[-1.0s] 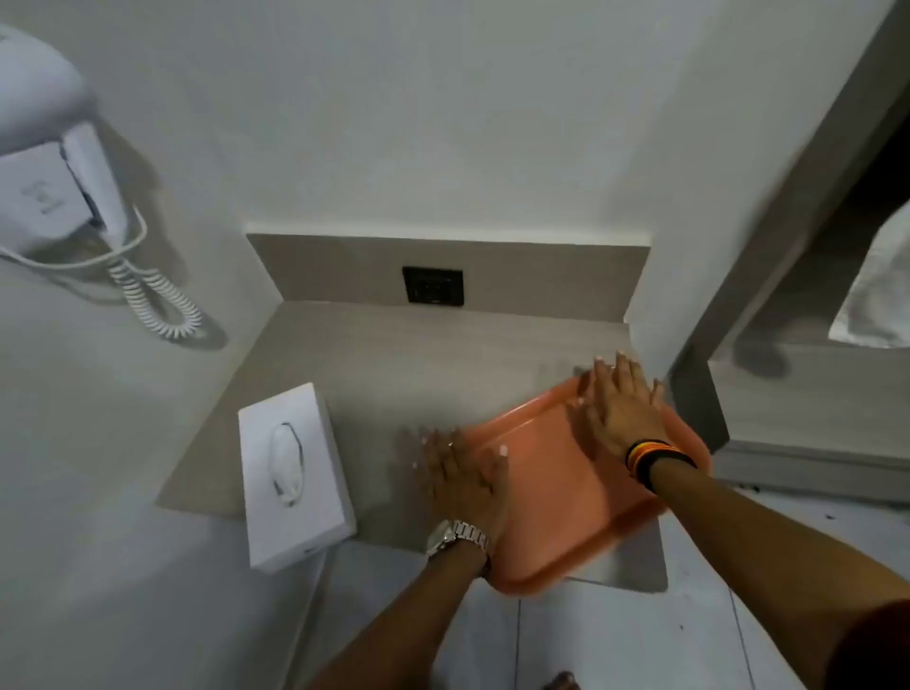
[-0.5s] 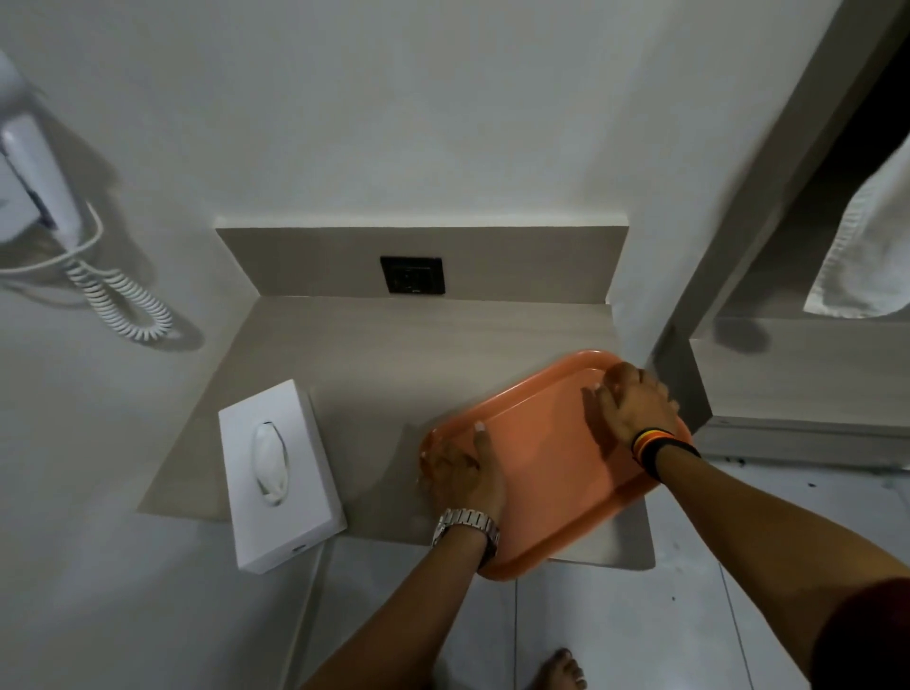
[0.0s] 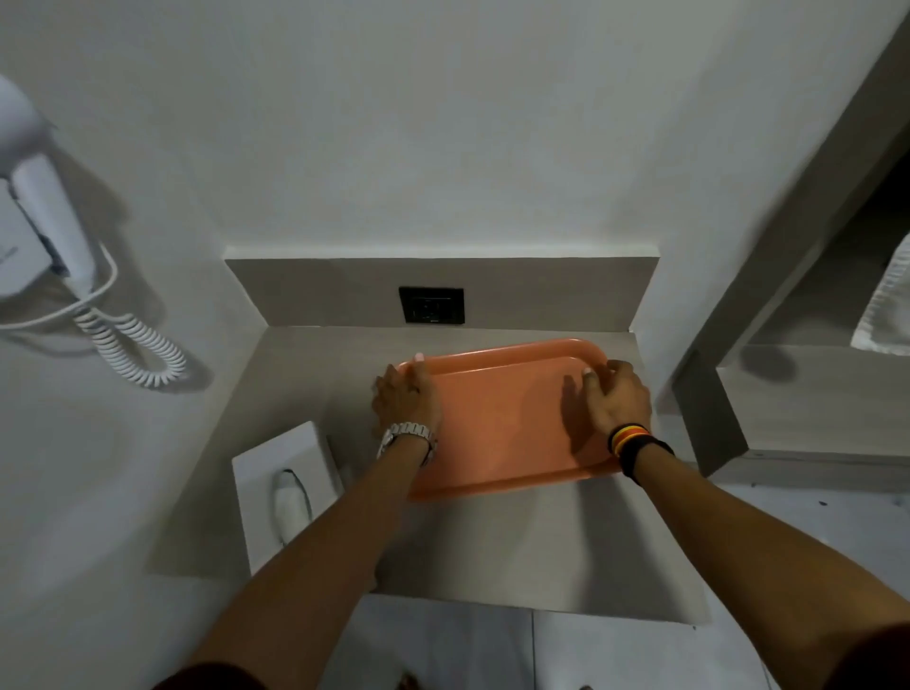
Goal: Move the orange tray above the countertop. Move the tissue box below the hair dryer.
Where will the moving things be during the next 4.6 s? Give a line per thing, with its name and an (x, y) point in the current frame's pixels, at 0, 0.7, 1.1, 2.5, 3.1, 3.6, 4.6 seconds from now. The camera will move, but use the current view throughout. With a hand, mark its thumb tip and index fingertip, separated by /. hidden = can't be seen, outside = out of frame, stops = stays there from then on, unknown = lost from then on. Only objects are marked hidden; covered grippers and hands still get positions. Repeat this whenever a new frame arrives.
orange plastic tray: (509, 420) (484, 399) (486, 384) stops
white tissue box: (291, 505) (291, 505) (291, 505) (291, 505) (290, 482) (273, 386) (256, 380)
left hand: (414, 358)/(391, 368) (420, 370)/(398, 358) (448, 480)/(412, 442) (255, 525)/(203, 525) (234, 473)/(252, 482) (230, 362)/(242, 383) (305, 456)/(274, 422)
right hand: (588, 370)/(607, 371) (555, 384)/(574, 370) (514, 489)/(534, 443) (316, 508)/(341, 451) (293, 492)/(327, 446) (268, 379)/(297, 362) (326, 487)/(334, 447)

